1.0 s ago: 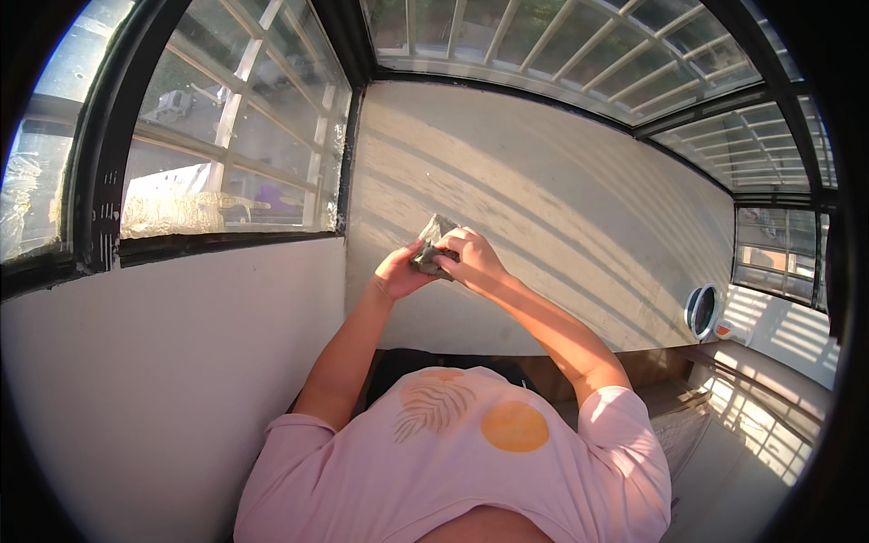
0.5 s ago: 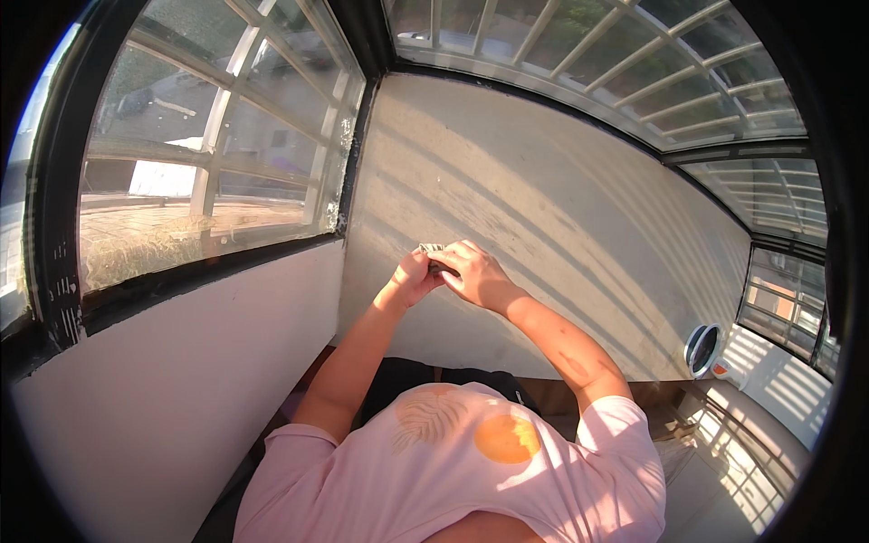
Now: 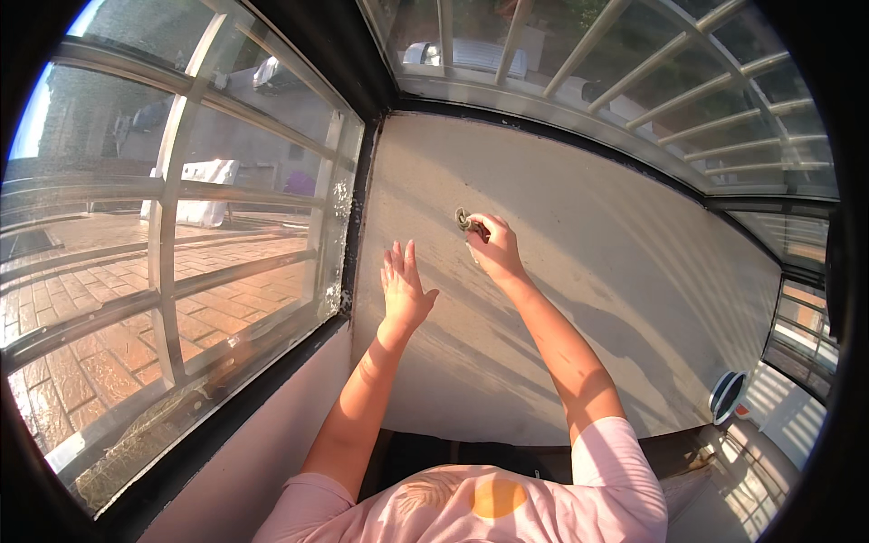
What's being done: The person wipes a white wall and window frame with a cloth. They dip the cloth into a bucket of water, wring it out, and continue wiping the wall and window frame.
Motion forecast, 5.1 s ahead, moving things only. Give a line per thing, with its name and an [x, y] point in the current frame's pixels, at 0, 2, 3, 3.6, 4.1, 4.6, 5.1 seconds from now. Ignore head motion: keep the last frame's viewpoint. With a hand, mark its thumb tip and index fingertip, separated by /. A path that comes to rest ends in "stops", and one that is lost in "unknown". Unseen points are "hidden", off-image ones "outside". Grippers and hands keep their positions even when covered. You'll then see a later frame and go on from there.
gray-green cleaning cloth: [471, 225] [495, 151] [486, 157] [478, 160] [544, 176] [502, 148] [448, 131]
left hand: [439, 294]/[411, 244] [439, 312]/[406, 239] unknown
right hand: [470, 232]/[470, 220] [501, 142]/[498, 128] [495, 150]/[494, 136] [477, 136]/[477, 128] [554, 151]/[554, 142] [457, 128]/[455, 121] [402, 119]/[398, 114]

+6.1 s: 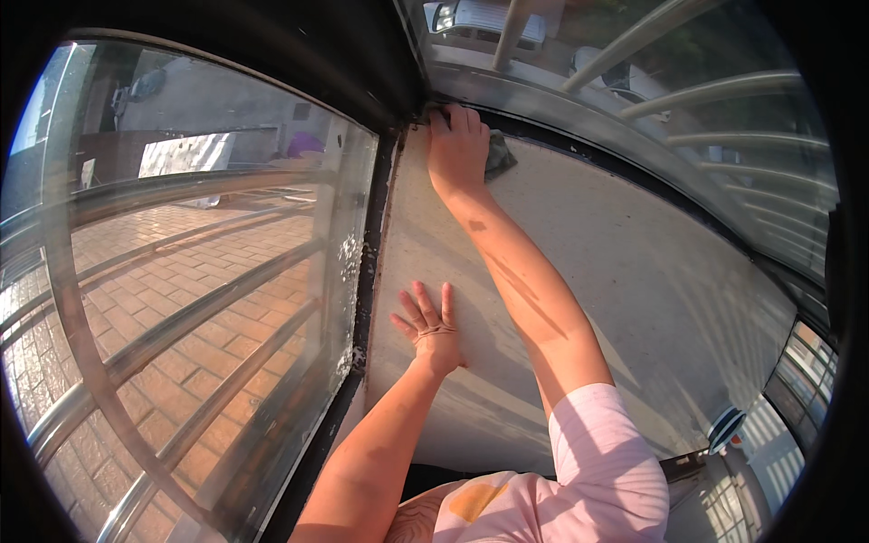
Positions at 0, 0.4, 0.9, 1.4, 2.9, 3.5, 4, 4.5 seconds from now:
gray-green cleaning cloth: [496, 152] [486, 147] [475, 146] [465, 149] [456, 152] [456, 151] [453, 151] [460, 143]
right hand: [434, 126]/[433, 115] [425, 129]/[422, 117] [416, 141]/[408, 128] [407, 167]/[402, 157] [408, 176]/[401, 162] [407, 166]/[400, 152] [410, 175]/[406, 166] [414, 167]/[408, 161]

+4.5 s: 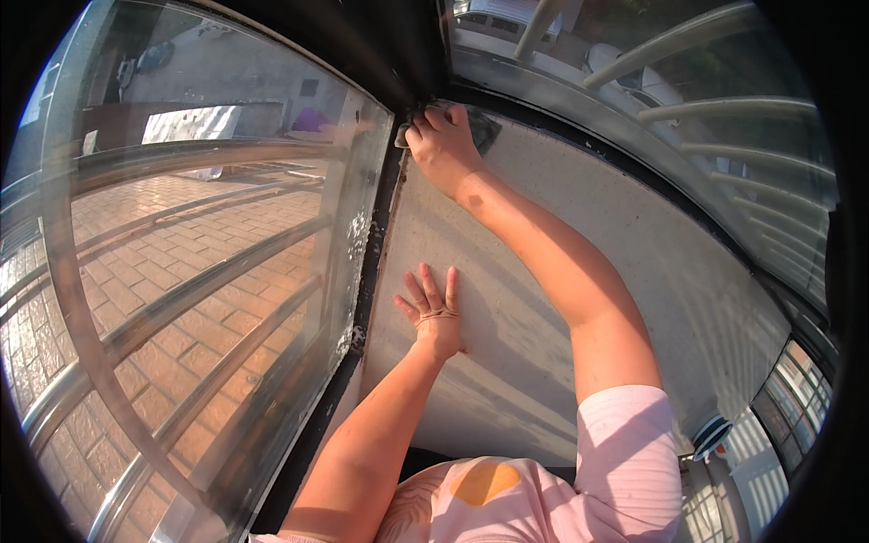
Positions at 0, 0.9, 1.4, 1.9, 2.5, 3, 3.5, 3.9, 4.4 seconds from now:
gray-green cleaning cloth: [475, 129] [425, 244] [462, 219] [413, 133] [411, 128] [409, 124] [402, 124] [406, 120] [398, 141]
right hand: [427, 150]/[421, 144] [430, 221]/[420, 214] [477, 229]/[469, 216] [424, 133]/[417, 122] [405, 214]/[403, 211] [414, 140]/[416, 123] [414, 128]/[412, 123] [413, 123]/[410, 119] [400, 132]/[403, 128]

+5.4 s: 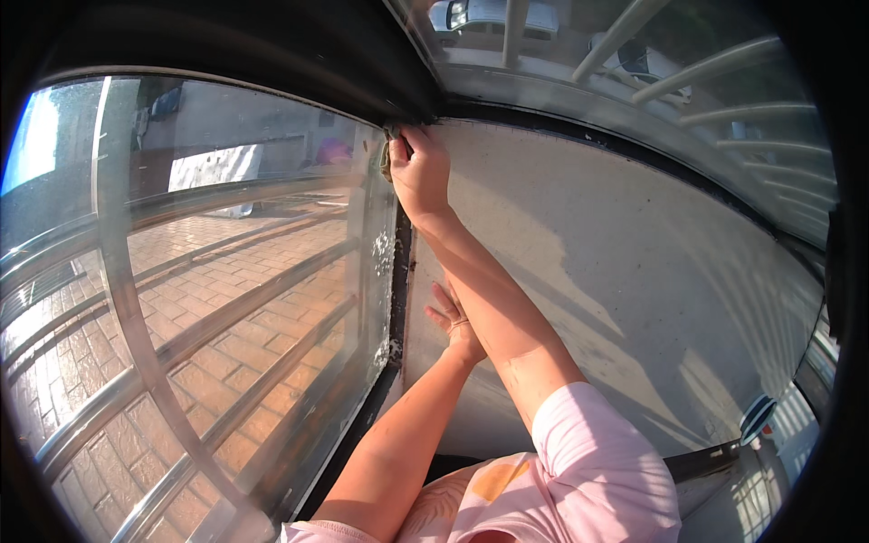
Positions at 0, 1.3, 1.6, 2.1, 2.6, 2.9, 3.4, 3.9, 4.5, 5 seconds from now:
gray-green cleaning cloth: [388, 155] [311, 141] [291, 129] [426, 151] [411, 142] [410, 145] [407, 149] [399, 180] [402, 205] [395, 263]
left hand: [488, 331]/[479, 287] [484, 311]/[464, 283] [479, 298]/[452, 276] [499, 342]/[464, 278] [501, 355]/[469, 278] [503, 356]/[473, 278] [503, 356]/[474, 278] [503, 354]/[472, 275] [503, 345]/[491, 296] [488, 473]/[489, 459]
right hand: [397, 138]/[398, 135] [308, 134]/[321, 118] [311, 120]/[313, 110] [419, 144]/[421, 140] [414, 149]/[410, 143] [417, 148]/[415, 145] [418, 145]/[418, 143] [408, 194]/[406, 193] [407, 203]/[408, 204] [400, 266]/[395, 264]

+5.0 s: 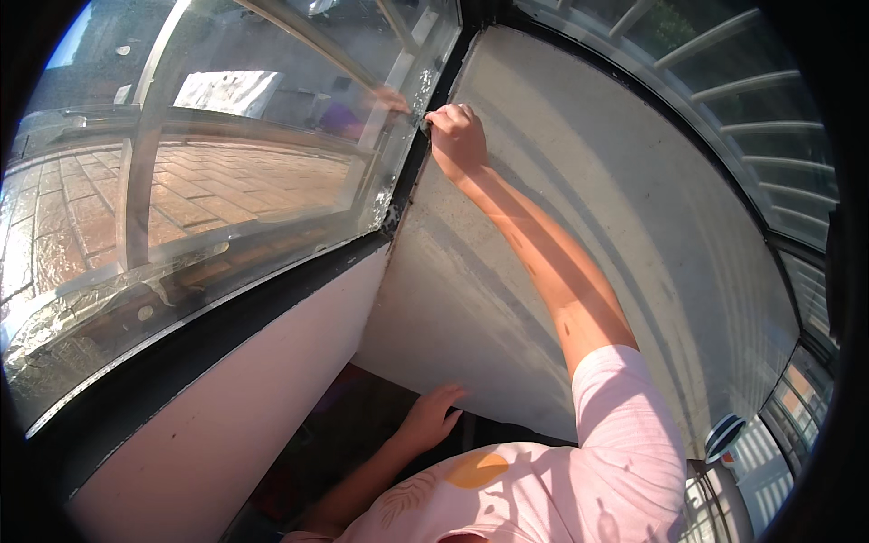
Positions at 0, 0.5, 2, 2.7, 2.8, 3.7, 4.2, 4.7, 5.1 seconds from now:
gray-green cleaning cloth: [428, 125] [464, 152] [478, 54] [436, 128] [435, 132] [406, 191] [413, 190] [401, 237] [395, 212]
left hand: [460, 411]/[464, 392] [445, 357]/[436, 329] [475, 349]/[447, 283] [475, 347]/[448, 279] [475, 347]/[448, 278] [475, 344]/[449, 274] [478, 343]/[451, 270] [475, 340]/[448, 268] [473, 346]/[449, 282]
right hand: [432, 128]/[427, 125] [466, 140]/[456, 134] [490, 50]/[474, 49] [449, 126]/[446, 126] [449, 124]/[447, 124] [420, 193]/[419, 194] [425, 192]/[423, 193] [412, 237]/[408, 235] [403, 213]/[398, 211]

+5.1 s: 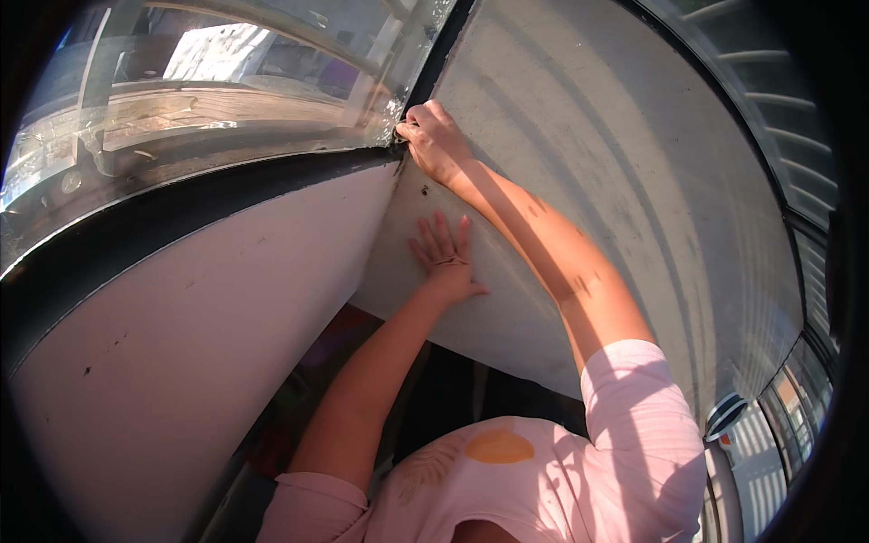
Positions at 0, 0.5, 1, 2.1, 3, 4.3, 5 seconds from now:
gray-green cleaning cloth: [402, 136] [406, 157] [396, 157] [307, 176] [407, 122] [408, 158] [403, 180]
left hand: [483, 290]/[459, 216] [484, 294]/[459, 218] [483, 294]/[459, 219] [458, 273]/[444, 227] [484, 294]/[461, 218] [435, 378]/[432, 363] [437, 402]/[434, 388]
right hand: [411, 136]/[405, 135] [422, 160]/[407, 158] [404, 159]/[393, 147] [331, 186]/[309, 169] [419, 135]/[408, 125] [418, 163]/[412, 159] [413, 188]/[405, 181]

